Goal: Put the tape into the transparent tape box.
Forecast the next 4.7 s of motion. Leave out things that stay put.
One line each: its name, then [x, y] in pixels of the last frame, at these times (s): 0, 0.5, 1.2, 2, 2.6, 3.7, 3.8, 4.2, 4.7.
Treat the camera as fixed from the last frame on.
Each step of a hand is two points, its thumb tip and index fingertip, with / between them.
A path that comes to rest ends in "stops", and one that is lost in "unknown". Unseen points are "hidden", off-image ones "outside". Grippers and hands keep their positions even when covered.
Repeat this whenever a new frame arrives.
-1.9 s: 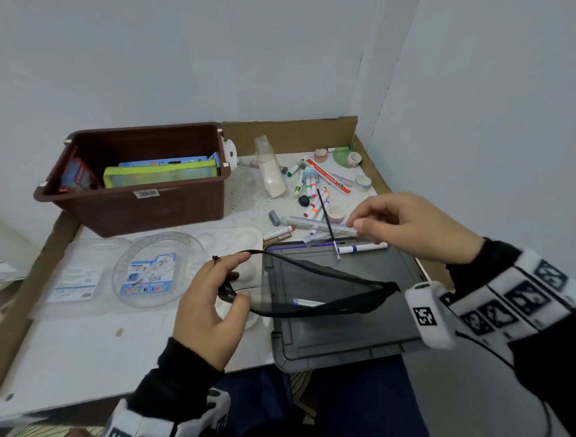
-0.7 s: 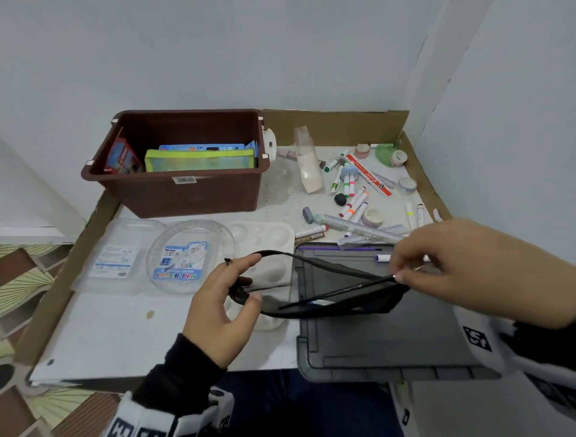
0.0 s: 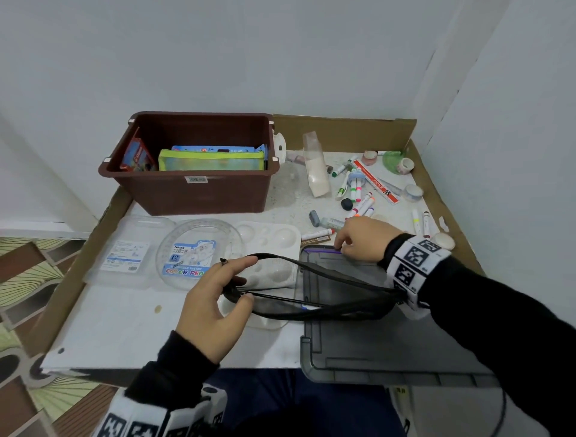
black mesh pencil pouch: [311, 293] [311, 293] [317, 286] [303, 278] [295, 276] [299, 277] [300, 277] [304, 279] [312, 284]
thin purple paintbrush: [324, 250] [325, 250] [341, 241] [283, 281] [272, 272] [278, 274] [280, 275] [290, 275] [296, 280]
small amber lead case: [316, 241] [316, 241] [316, 241] [316, 241] [315, 240] [321, 204] [321, 189] [319, 233] [316, 299]
left hand: [249, 296]/[261, 259] [249, 297]/[260, 261] [260, 294]/[270, 255] [245, 285]/[252, 247] [239, 284]/[246, 247] [243, 285]/[250, 248] [244, 285]/[251, 248] [248, 283]/[255, 246] [254, 290]/[264, 250]
right hand: [342, 243]/[333, 247] [338, 242]/[338, 249] [345, 242]/[345, 243] [348, 221]/[346, 227] [334, 231]/[322, 236] [332, 206]/[328, 209] [328, 195]/[325, 197] [321, 254]/[318, 259] [385, 231]/[380, 225]

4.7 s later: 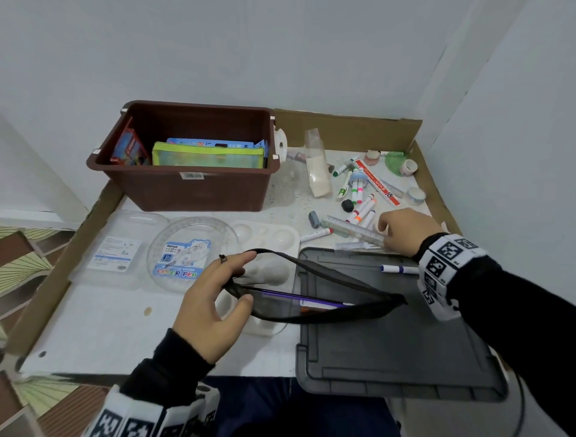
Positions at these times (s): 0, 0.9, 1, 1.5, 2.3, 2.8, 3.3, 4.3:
thin purple paintbrush: [297, 296] [308, 300] [310, 300] [296, 299] hidden hidden hidden hidden
long silver ruler: [356, 230] [368, 179] [383, 142] [305, 276] [295, 298] [294, 300] [294, 299] hidden
short clear plastic case: [357, 246] [357, 246] [357, 246] [357, 247] [356, 247] [359, 236] [318, 263] [297, 297]
left hand: [249, 297]/[261, 256] [261, 296]/[270, 254] [262, 296]/[271, 252] [259, 294]/[266, 263] [249, 294]/[259, 260] stops
right hand: [386, 235]/[382, 229] [380, 195]/[381, 194] [377, 178]/[386, 176] [337, 272]/[340, 272] [359, 239]/[355, 241] [368, 239]/[377, 237] [318, 264]/[331, 273] [333, 220]/[343, 223]

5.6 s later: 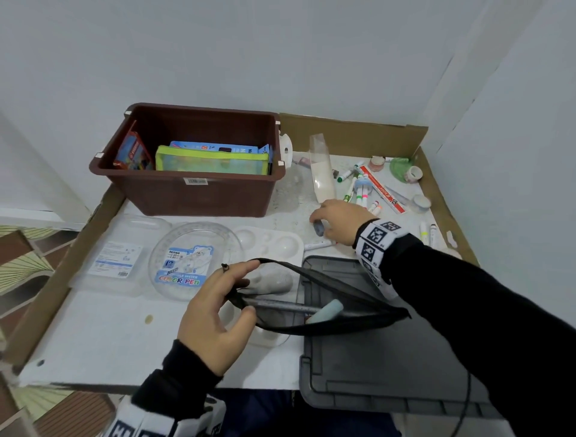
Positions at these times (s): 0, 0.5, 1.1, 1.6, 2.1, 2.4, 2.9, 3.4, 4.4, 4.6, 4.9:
black mesh pencil pouch: [315, 305] [320, 300] [339, 275] [337, 275] [341, 276] [344, 293] [361, 263] [362, 259] [364, 268] [362, 274] [355, 273]
short clear plastic case: [286, 306] [292, 306] [302, 290] [309, 277] [307, 278] [311, 283] [327, 265] [330, 259] [325, 263] [326, 271] hidden
pale teal highlighter: [325, 313] [329, 310] [343, 293] [354, 280] [346, 283] [349, 298] [362, 270] [365, 268] [366, 274] [363, 280] [361, 282]
small gray-blue eraser: [319, 227] [353, 216] [346, 250] [339, 280] [327, 277] [330, 287] [343, 266] [347, 263] [347, 268] [345, 274] hidden
small round black object: [353, 213] [353, 213] [353, 213] [352, 212] [339, 207] [332, 291] [327, 254] [332, 250] [332, 255] stops
flat red and white packet: [382, 188] [382, 188] [382, 188] [382, 188] [382, 188] [382, 188] [382, 188] [387, 175] [405, 149] [422, 206] [369, 256]
left hand: [250, 311]/[263, 264] [258, 301]/[269, 255] [280, 269]/[298, 227] [280, 276]/[296, 232] [283, 276]/[300, 231] [287, 273]/[310, 229] [297, 251]/[321, 213] [305, 255]/[324, 215] [303, 264]/[324, 220] [301, 265]/[321, 222] [300, 268]/[319, 224]
right hand: [324, 226]/[312, 219] [355, 204]/[356, 209] [371, 210]/[362, 214] [353, 211]/[342, 207] [334, 206]/[332, 199] [337, 270]/[328, 259] [423, 195]/[419, 200] [393, 200]/[402, 202] [419, 177]/[405, 173] [428, 225]/[404, 227] [373, 264]/[356, 261]

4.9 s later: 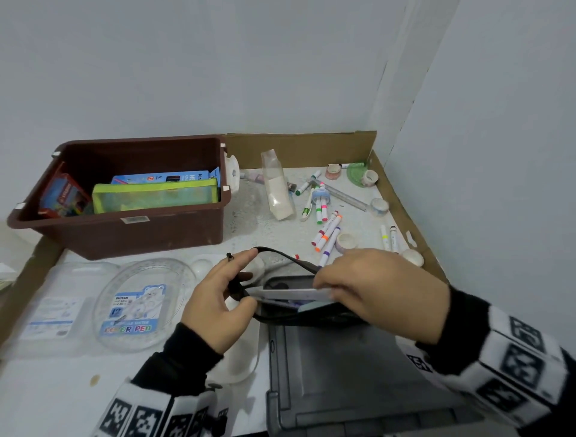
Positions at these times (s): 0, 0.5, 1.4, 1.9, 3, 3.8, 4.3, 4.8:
black mesh pencil pouch: [306, 297] [311, 289] [310, 293] [306, 300] [305, 276] [303, 259] [304, 279] [299, 284]
flat red and white packet: [292, 294] [290, 285] [290, 288] [293, 313] [272, 268] [279, 270] [282, 272] [278, 280]
narrow clear ruler: [345, 197] [335, 192] [330, 170] [300, 300] hidden hidden hidden hidden
green transparent protractor: [356, 174] [356, 174] [356, 174] [356, 174] [356, 174] [342, 177] [331, 179] [276, 300]
left hand: [249, 301]/[263, 251] [252, 291]/[261, 246] [254, 294]/[261, 251] [252, 303]/[263, 254] [249, 270]/[258, 227] [245, 247]/[258, 223] [237, 282]/[253, 241] [234, 295]/[249, 249]
right hand: [321, 287]/[306, 284] [355, 196]/[352, 193] [361, 177]/[359, 184] [348, 291]/[340, 298] [362, 194]/[365, 203] [357, 170]/[357, 171] [353, 175]/[346, 175] [305, 249]/[307, 256]

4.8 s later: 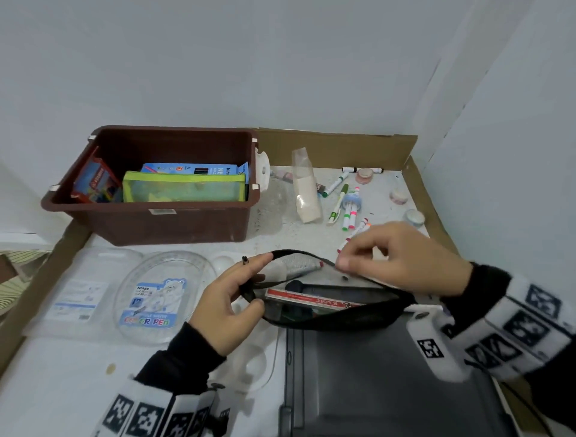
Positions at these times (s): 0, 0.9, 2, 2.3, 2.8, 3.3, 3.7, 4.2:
black mesh pencil pouch: [326, 299] [323, 299] [320, 299] [319, 293] stops
flat red and white packet: [311, 300] [312, 299] [308, 302] [302, 294] [299, 290] [298, 290] [299, 290] [297, 294]
green and white pen: [338, 204] [333, 208] [326, 290] [320, 292] [316, 287] [316, 287] [317, 286] [313, 290]
transparent tape box: [306, 187] [306, 187] [306, 187] [306, 187] [300, 191] [314, 221] stops
left hand: [256, 301]/[276, 255] [256, 299]/[274, 255] [256, 295]/[272, 254] [255, 291]/[269, 246] [249, 287]/[265, 244] stops
right hand: [337, 263]/[338, 271] [331, 204]/[328, 201] [353, 280]/[344, 277] [345, 202]/[337, 192] [296, 208]/[296, 172] [309, 185]/[312, 190] [324, 193]/[318, 195] [320, 203]/[318, 196]

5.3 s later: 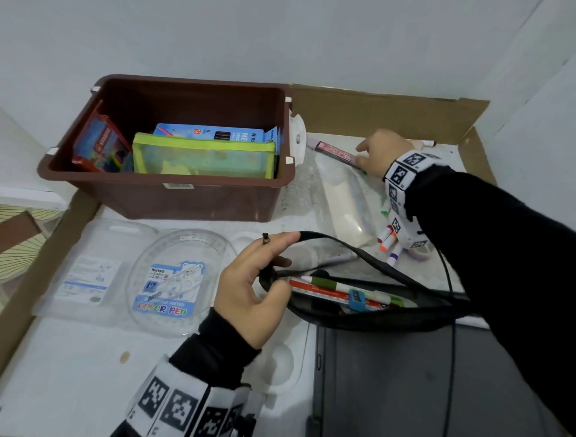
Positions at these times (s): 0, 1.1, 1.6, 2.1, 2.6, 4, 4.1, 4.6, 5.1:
black mesh pencil pouch: [360, 292] [367, 305] [358, 305] [394, 406] [388, 434] outside outside outside outside
green and white pen: [356, 291] [343, 300] hidden hidden hidden hidden hidden hidden hidden
small blue sharpener: [357, 300] [364, 313] hidden hidden hidden hidden hidden hidden hidden
pink-labelled lead case: [337, 153] [406, 315] [370, 322] hidden hidden hidden hidden hidden hidden
left hand: [279, 282]/[299, 231] [284, 282]/[309, 240] [274, 283]/[302, 250] [282, 344]/[299, 324] [282, 364]/[297, 371] [290, 399]/[297, 401] [287, 406]/[296, 402] outside/[310, 411] [290, 411]/[299, 412]
right hand: [354, 156]/[358, 151] [444, 295]/[435, 288] [420, 316]/[412, 307] [527, 397]/[490, 406] [347, 412]/[353, 357] [283, 395]/[286, 379] [279, 406]/[291, 393] [303, 418]/[310, 403] [331, 396]/[348, 422]

